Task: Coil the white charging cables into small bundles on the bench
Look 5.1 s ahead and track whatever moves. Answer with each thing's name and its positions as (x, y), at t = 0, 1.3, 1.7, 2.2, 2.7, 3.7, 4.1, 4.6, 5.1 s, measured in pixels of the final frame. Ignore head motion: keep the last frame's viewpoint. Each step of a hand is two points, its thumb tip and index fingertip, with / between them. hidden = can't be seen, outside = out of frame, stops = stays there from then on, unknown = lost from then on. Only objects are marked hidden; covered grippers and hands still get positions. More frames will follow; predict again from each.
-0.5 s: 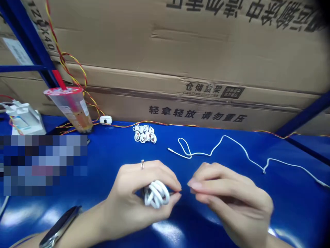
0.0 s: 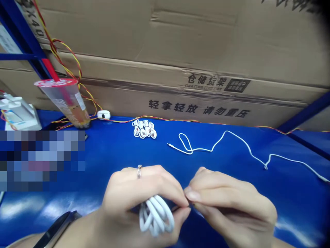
white charging cable: (156, 215) (153, 203) (156, 209) (157, 218) (157, 219) (155, 186) (149, 173) (150, 168) (139, 151)
black twist tie: (190, 205) (185, 200) (186, 205) (186, 212) (186, 213) (167, 178) (163, 171) (163, 167) (184, 162)
left hand: (188, 205)/(196, 212) (181, 200)/(185, 204) (186, 210)/(187, 213) (186, 214)/(192, 223) (186, 215)/(193, 224) (178, 193)/(174, 195) (165, 152)/(164, 167) (164, 147)/(160, 162) (161, 147)/(157, 149)
right hand: (197, 202)/(189, 200) (191, 198)/(181, 197) (197, 205)/(189, 210) (194, 206)/(190, 222) (191, 207)/(192, 225) (191, 182)/(198, 194) (173, 164)/(174, 169) (172, 164)/(175, 173) (182, 152)/(183, 161)

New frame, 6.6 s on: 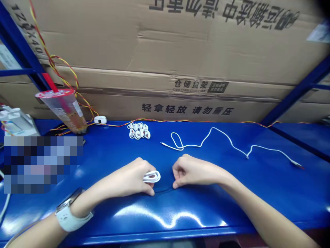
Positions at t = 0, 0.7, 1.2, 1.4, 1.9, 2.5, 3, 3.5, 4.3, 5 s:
white charging cable: (152, 177) (146, 165) (156, 161) (157, 161) (162, 159) (168, 149) (228, 135) (220, 149) (221, 152) (221, 152)
left hand: (156, 194)/(149, 190) (157, 148)/(160, 152) (153, 143)/(159, 150) (153, 143)/(161, 148) (155, 145)/(164, 143) (161, 140)/(162, 136) (155, 131)/(157, 129) (171, 138)/(167, 130) (141, 133)/(144, 133) (144, 129)/(145, 128)
right hand: (174, 188)/(181, 186) (164, 161)/(166, 164) (162, 160)/(162, 162) (161, 160)/(163, 161) (166, 158)/(166, 159) (199, 149)/(197, 152) (310, 128)/(299, 135) (281, 152)/(282, 152) (231, 119)/(224, 115) (150, 134)/(152, 135)

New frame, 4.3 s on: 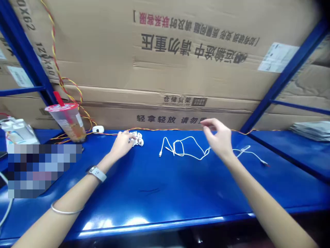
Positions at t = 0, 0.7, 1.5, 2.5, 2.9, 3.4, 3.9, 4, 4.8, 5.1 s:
white charging cable: hidden (140, 135) (149, 140) (132, 138) (135, 140) (143, 155) (148, 167) (149, 168) (145, 162) (141, 148)
black twist tie: hidden hidden (150, 144) (154, 144) (155, 143) hidden hidden hidden (156, 183) (154, 184)
left hand: (135, 141)/(138, 140) (138, 137)/(139, 136) (153, 145)/(156, 142) (148, 136)/(149, 140) (152, 142)/(154, 144) (148, 164)/(147, 170) (150, 176)/(147, 178) (149, 178)/(146, 180) (152, 173)/(147, 169) (152, 144)/(149, 149)
right hand: (205, 128)/(200, 125) (143, 141)/(145, 142) (152, 144)/(153, 144) (162, 138)/(163, 142) (158, 138)/(158, 139) (156, 167)/(156, 168) (158, 175)/(156, 179) (158, 177)/(156, 180) (157, 186)/(162, 180) (154, 161)/(159, 163)

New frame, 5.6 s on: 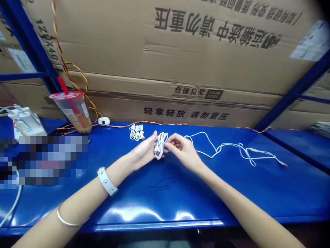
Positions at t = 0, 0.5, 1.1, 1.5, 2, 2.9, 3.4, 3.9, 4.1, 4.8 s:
white charging cable: (161, 145) (161, 143) (166, 143) (175, 129) (223, 133) (224, 146) stops
white charging cable: hidden hidden hidden hidden hidden hidden (140, 130) (168, 135) (174, 135) (168, 139)
left hand: (158, 131)/(170, 139) (165, 140)/(163, 133) (163, 138)/(164, 135) (149, 128)/(153, 127) (142, 126)/(145, 123) (157, 129)/(159, 126) (145, 135)/(142, 134) (162, 134)/(163, 133) (171, 142)/(172, 140) (170, 143)/(171, 139)
right hand: (166, 143)/(168, 145) (166, 144)/(170, 143) (175, 134)/(176, 139) (214, 117)/(216, 120) unknown

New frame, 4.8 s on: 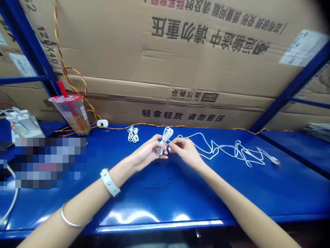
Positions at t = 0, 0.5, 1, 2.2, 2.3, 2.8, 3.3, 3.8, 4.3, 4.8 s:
white charging cable: (165, 141) (139, 122) (155, 133) (153, 139) (155, 140) (172, 145) (194, 135) (223, 143) (219, 148) (219, 148)
black twist tie: (166, 141) (172, 144) hidden (164, 182) (164, 182) (164, 182) (164, 182) (164, 182) (164, 182) hidden
left hand: (166, 145)/(168, 140) (152, 125)/(146, 129) (162, 136)/(164, 141) (155, 130)/(161, 138) (159, 134)/(163, 139) (168, 141)/(172, 138) (153, 133)/(157, 131) (166, 131)/(167, 128) (149, 135)/(152, 134) (137, 138)/(135, 135)
right hand: (169, 144)/(169, 149) (174, 145)/(175, 150) (175, 138)/(176, 143) (167, 162)/(166, 162) (167, 152)/(165, 153) (171, 141)/(168, 144) (215, 123)/(213, 128) (266, 136)/(266, 138) (249, 147)/(254, 149) (204, 125)/(202, 125)

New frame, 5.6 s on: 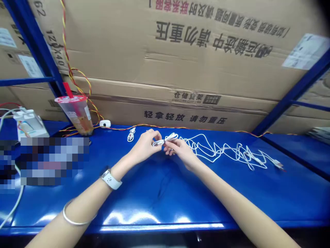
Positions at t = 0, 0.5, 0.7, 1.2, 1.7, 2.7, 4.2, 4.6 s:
white charging cable: (165, 140) (168, 138) (170, 137) (152, 126) (167, 140) (150, 168) (173, 142) (173, 140)
black twist tie: (164, 141) (167, 142) (170, 141) (176, 142) (181, 143) (169, 175) hidden (161, 183)
left hand: (162, 145)/(163, 142) (172, 145)/(171, 141) (174, 143)/(171, 142) (167, 141)/(166, 136) (181, 145)/(180, 149) (158, 176)/(154, 175) (166, 135)/(174, 138) (168, 140)/(166, 136)
right hand: (165, 142)/(164, 146) (171, 145)/(172, 153) (173, 143)/(173, 150) (188, 135)/(191, 141) (183, 134)/(182, 139) (177, 171)/(179, 175) (180, 142)/(182, 146) (193, 134)/(198, 135)

